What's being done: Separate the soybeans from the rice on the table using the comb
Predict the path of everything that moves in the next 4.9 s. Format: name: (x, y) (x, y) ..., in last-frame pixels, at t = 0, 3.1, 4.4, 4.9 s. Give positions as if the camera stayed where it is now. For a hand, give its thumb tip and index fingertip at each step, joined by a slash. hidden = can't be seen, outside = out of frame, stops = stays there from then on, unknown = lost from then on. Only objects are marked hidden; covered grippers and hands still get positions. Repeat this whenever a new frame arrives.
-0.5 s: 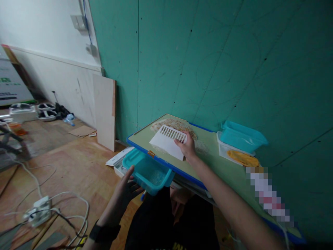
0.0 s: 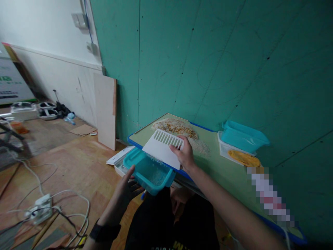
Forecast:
white slotted plastic comb: (163, 147) (179, 136) (213, 154) (202, 159)
teal plastic container: (149, 172) hidden hidden (172, 188)
right hand: (171, 145)/(177, 138) (185, 137)/(189, 130) (222, 157)/(226, 152) (212, 166)/(213, 160)

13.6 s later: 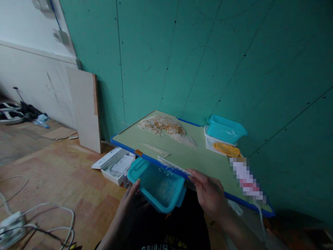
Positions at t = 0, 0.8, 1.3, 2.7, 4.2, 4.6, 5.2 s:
white slotted plastic comb: (174, 167) (175, 154) (191, 150) (165, 150) (179, 142) (172, 142) (153, 145)
teal plastic container: (157, 184) (153, 183) (151, 182) (147, 181) hidden (137, 176) (137, 176)
left hand: (140, 178)/(141, 181) (138, 179)/(138, 182) (135, 177)/(134, 184) (130, 177)/(131, 184) unknown
right hand: (193, 181)/(187, 171) (185, 151)/(187, 143) (200, 148)/(203, 141) (176, 147)/(180, 140) (186, 141)/(191, 134) (180, 140)/(183, 134) (163, 142)/(165, 136)

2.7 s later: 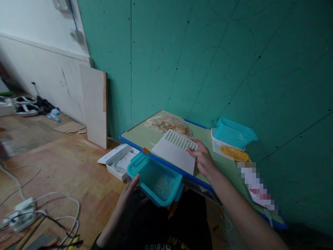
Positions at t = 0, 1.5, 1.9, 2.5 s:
white slotted plastic comb: (174, 150) (188, 144) (181, 143) (162, 145)
teal plastic container: (155, 179) hidden (146, 174) (145, 174)
right hand: (186, 149)/(190, 141) (196, 142)/(201, 136) (189, 141)/(192, 136) (172, 143)/(174, 136)

